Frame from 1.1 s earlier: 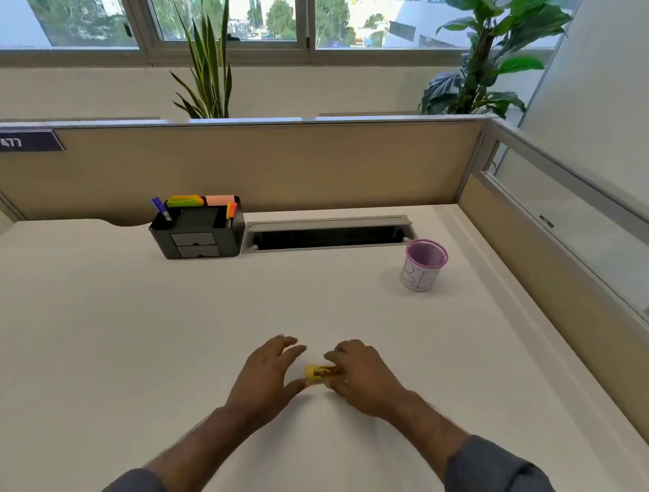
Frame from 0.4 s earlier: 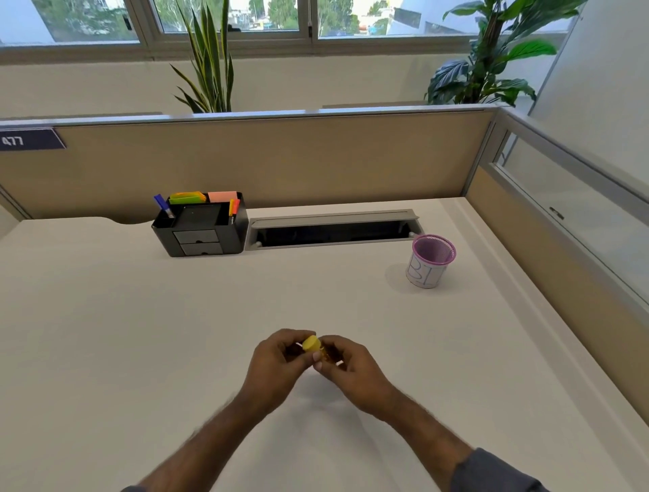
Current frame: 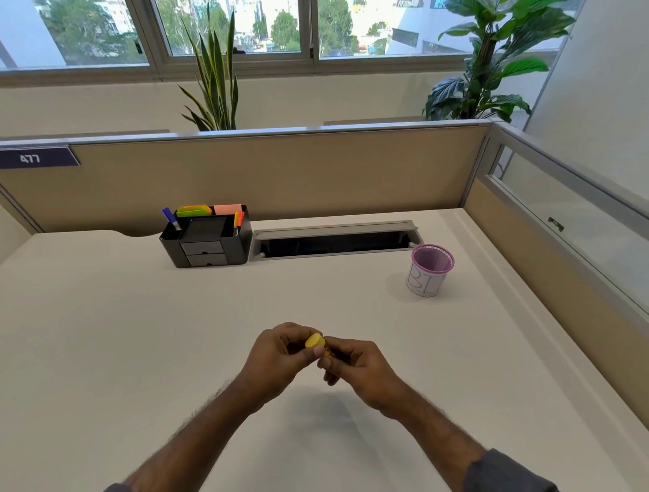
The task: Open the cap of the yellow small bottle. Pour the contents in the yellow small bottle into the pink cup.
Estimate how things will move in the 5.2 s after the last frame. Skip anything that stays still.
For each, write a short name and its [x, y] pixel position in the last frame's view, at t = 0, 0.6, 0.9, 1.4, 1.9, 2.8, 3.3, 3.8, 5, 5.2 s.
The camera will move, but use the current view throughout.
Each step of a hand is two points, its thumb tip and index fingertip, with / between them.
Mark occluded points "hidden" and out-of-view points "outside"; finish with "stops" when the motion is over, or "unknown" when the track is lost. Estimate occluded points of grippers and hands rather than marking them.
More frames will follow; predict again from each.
small clear yellow bottle: [326, 351] [331, 351] [335, 349] [346, 351] [352, 349] [407, 283] [448, 245] stops
small yellow bottle cap: [314, 341] [319, 342] [315, 336] [296, 338] [314, 353] stops
left hand: [321, 346]/[325, 342] [325, 347]/[327, 336] [321, 341]/[318, 324] [306, 343]/[299, 323] [319, 356]/[316, 345] [288, 347]/[277, 320] stops
right hand: [321, 356]/[309, 344] [327, 355]/[318, 344] [332, 359]/[327, 341] [341, 362]/[340, 347] [350, 358]/[349, 342] [406, 289]/[408, 275] [448, 249]/[446, 235] [454, 254]/[446, 245] [460, 255]/[448, 247] [464, 256]/[450, 249]

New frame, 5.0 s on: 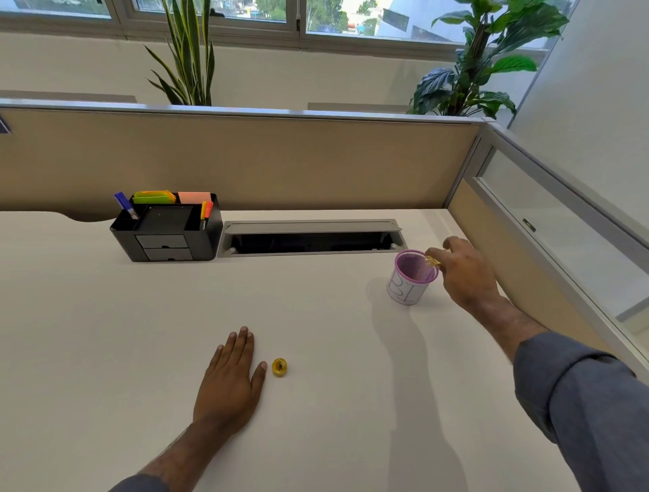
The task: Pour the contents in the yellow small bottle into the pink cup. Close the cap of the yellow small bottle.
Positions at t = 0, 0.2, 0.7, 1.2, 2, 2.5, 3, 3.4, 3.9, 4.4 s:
small clear yellow bottle: [434, 261] [435, 260] [435, 259] [397, 292] [334, 298] [291, 299] [257, 308] [245, 304] [222, 291] [184, 242]
small yellow bottle cap: [280, 367] [280, 367] [280, 367] [278, 362] [267, 302] [243, 298] [235, 311] [224, 307] [202, 294] [157, 241]
left hand: [260, 363]/[245, 330] [260, 363]/[244, 329] [257, 368]/[258, 335] [288, 367]/[283, 354] [275, 307]/[269, 285] [245, 303]/[242, 282] [240, 320]/[237, 293] [230, 317]/[226, 294] [208, 302]/[205, 279] [159, 246]/[158, 226]
right hand: [446, 266]/[434, 256] [450, 267]/[436, 258] [431, 264]/[426, 252] [402, 286]/[398, 273] [334, 297]/[329, 282] [298, 298]/[289, 288] [264, 303]/[258, 292] [250, 290]/[249, 296] [225, 272]/[225, 290] [194, 246]/[195, 238]

